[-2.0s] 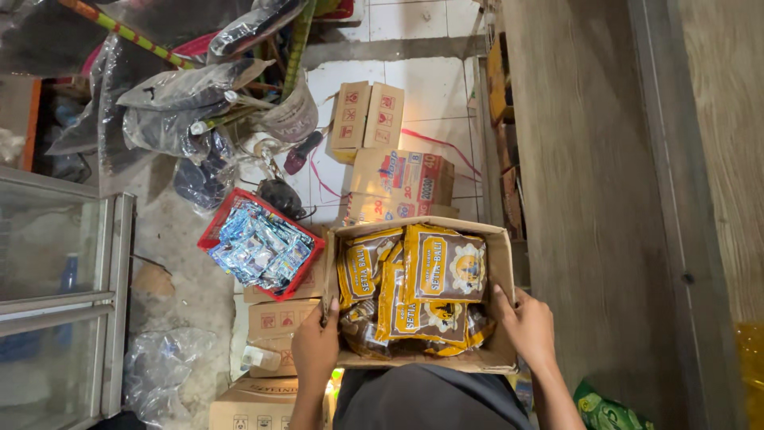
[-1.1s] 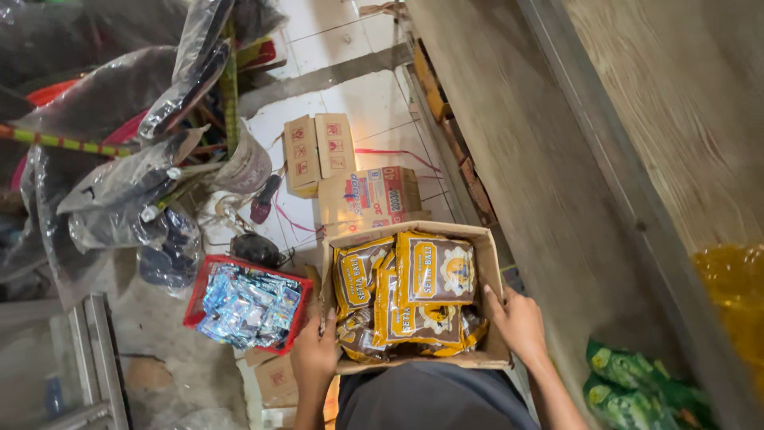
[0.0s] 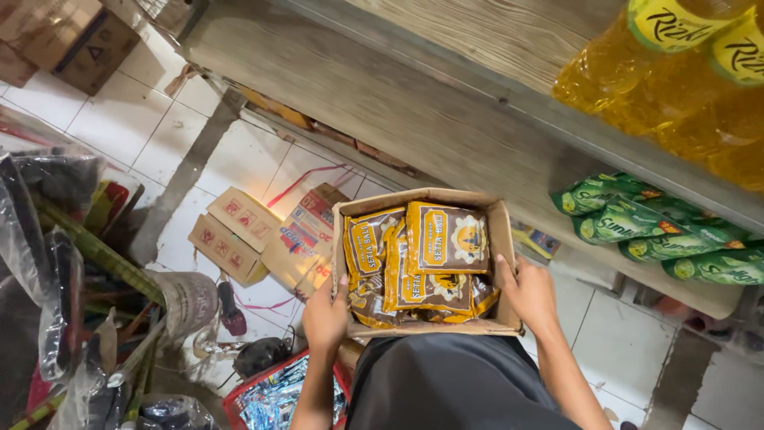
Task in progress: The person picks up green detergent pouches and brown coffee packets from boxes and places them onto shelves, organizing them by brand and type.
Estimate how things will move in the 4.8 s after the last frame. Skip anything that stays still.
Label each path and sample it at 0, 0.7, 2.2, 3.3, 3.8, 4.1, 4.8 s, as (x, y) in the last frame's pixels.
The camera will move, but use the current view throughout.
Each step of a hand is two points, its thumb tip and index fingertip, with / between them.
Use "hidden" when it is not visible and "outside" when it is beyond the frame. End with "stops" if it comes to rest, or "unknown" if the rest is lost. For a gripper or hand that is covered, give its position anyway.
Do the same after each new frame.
open cardboard box of coffee packets: (425, 265) (396, 283) (313, 252) (285, 262) (305, 221) (305, 212) (285, 217)
brown and yellow coffee packet: (448, 239) (448, 239) (448, 239) (448, 239) (448, 239) (340, 241) (262, 242)
left hand: (343, 278)/(338, 274) (339, 305)/(335, 300) (358, 285)/(334, 284) (311, 284)/(303, 265) (319, 288)/(312, 272) (313, 296)/(307, 283) (280, 285)/(280, 283)
right hand: (499, 259)/(508, 269) (482, 240)/(504, 250) (374, 251)/(362, 236) (366, 282)/(367, 262) (347, 277)/(365, 272) (351, 264)/(352, 268) (308, 278)/(299, 282)

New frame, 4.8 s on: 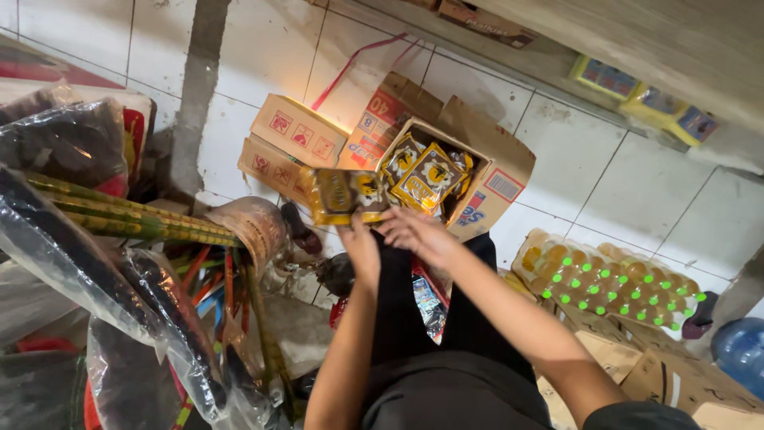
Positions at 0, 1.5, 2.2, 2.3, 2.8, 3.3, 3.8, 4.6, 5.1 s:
brown and yellow coffee packet: (349, 196) (319, 170) (278, 90) (283, 90) (294, 96) (319, 97) (282, 103) (275, 123) (269, 151)
brown and yellow coffee packet: (430, 178) (423, 178) (476, 180) (478, 172) (481, 172) (510, 178) (542, 169) (575, 183) (585, 192)
left hand: (356, 212)/(352, 205) (347, 182)/(341, 162) (320, 107)/(325, 85) (315, 103)/(321, 83) (330, 106)/(335, 86) (347, 111)/(354, 91) (305, 107)/(301, 81) (292, 105)/(296, 84) (291, 115)/(295, 91)
right hand: (400, 211)/(387, 215) (445, 189)/(443, 179) (496, 203)/(503, 188) (491, 198)/(499, 183) (500, 195)/(505, 182) (525, 202)/(530, 191) (559, 199)/(565, 187) (590, 210)/(594, 201) (600, 213)/(602, 204)

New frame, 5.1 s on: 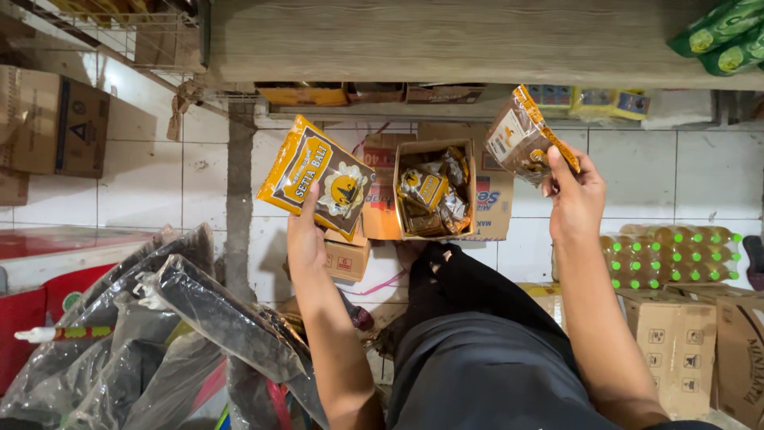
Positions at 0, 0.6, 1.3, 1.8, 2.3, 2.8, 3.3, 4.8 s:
brown and yellow coffee packet: (318, 178) (380, 177) (397, 173) (363, 181) (234, 154) (222, 159) (235, 151) (193, 177)
brown and yellow coffee packet: (528, 139) (514, 161) (478, 178) (444, 253) (232, 95) outside outside outside
left hand: (314, 189)/(311, 175) (370, 193)/(372, 174) (418, 207)/(422, 183) (375, 219)/(377, 180) (188, 151)/(214, 121) (173, 156)/(204, 136) (184, 145)/(222, 129) (200, 213)/(191, 179)
right hand: (555, 152)/(555, 147) (527, 184)/(531, 164) (485, 277)/(459, 250) (495, 193)/(485, 124) (348, 80)/(359, 83) outside outside (204, 165)/(215, 128)

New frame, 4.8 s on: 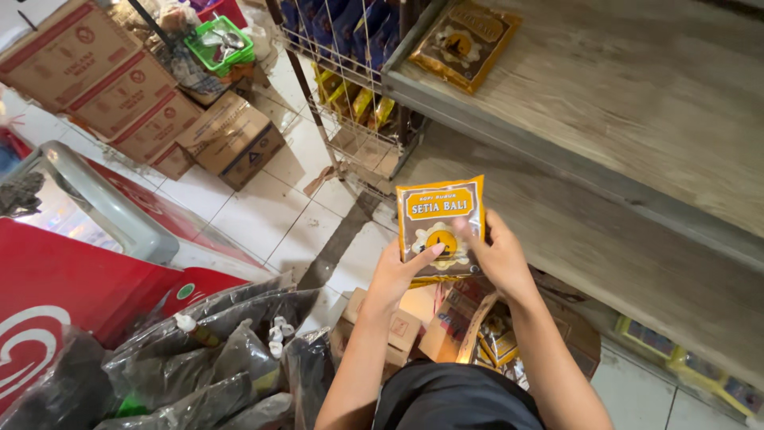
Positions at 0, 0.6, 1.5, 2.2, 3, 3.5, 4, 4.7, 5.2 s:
brown and yellow coffee packet: (442, 229) (484, 44) (449, 53) (471, 66) hidden hidden hidden hidden hidden
brown and yellow coffee packet: (529, 338) (529, 338) (529, 338) (529, 338) (529, 338) (529, 338) (534, 337) (548, 339) (511, 335)
left hand: (439, 249)/(437, 230) (399, 111)/(384, 88) (458, 75)/(450, 50) (471, 82)/(469, 50) (473, 372)/(477, 341) (473, 409)/(476, 378) (469, 405)/(466, 383) (484, 408)/(481, 393) (454, 389)/(444, 377)
right hand: (457, 227)/(465, 213) (480, 67)/(529, 40) (470, 89)/(505, 64) (477, 103)/(494, 75) (530, 417)/(546, 405) (481, 410)/(492, 398) (494, 372)/(491, 374) (518, 392)/(514, 392) (475, 390)/(484, 378)

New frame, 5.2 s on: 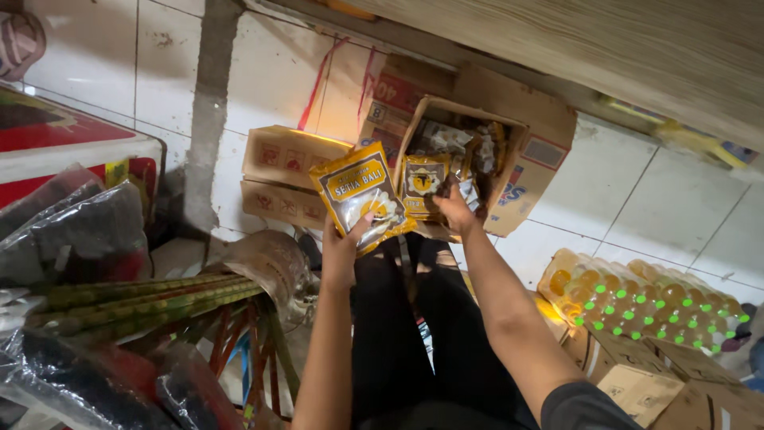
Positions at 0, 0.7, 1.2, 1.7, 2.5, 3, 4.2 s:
brown and yellow coffee packet: (362, 197) (363, 253) hidden hidden hidden hidden hidden
brown and yellow coffee packet: (425, 186) (485, 209) outside hidden hidden hidden hidden
left hand: (369, 217)/(356, 198) (382, 234)/(363, 204) outside/(304, 322) outside unknown
right hand: (423, 186)/(438, 163) (503, 214)/(509, 211) outside/(645, 370) unknown

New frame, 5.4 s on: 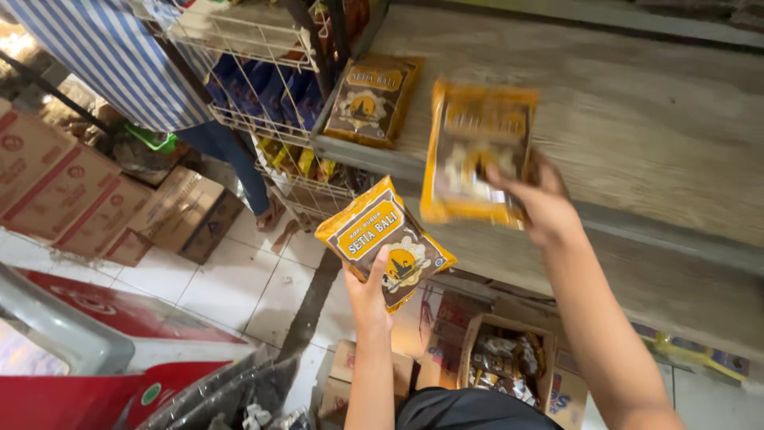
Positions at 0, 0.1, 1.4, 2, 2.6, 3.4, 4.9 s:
brown and yellow coffee packet: (386, 245) (385, 240) (387, 238) (411, 288) (419, 251) (423, 93) (416, 108)
brown and yellow coffee packet: (481, 155) (472, 105) (420, 107) (420, 107) (420, 107) hidden hidden
left hand: (386, 251)/(360, 233) (384, 248)/(361, 230) (381, 244)/(371, 225) (414, 306)/(401, 271) (352, 215)/(359, 194) (344, 125)/(339, 86) (362, 115)/(354, 90)
right hand: (493, 179)/(511, 145) (472, 132)/(491, 115) (457, 167)/(461, 153) (436, 272)/(430, 273) (428, 280)/(441, 249) (417, 116)/(465, 74) (404, 139)/(423, 94)

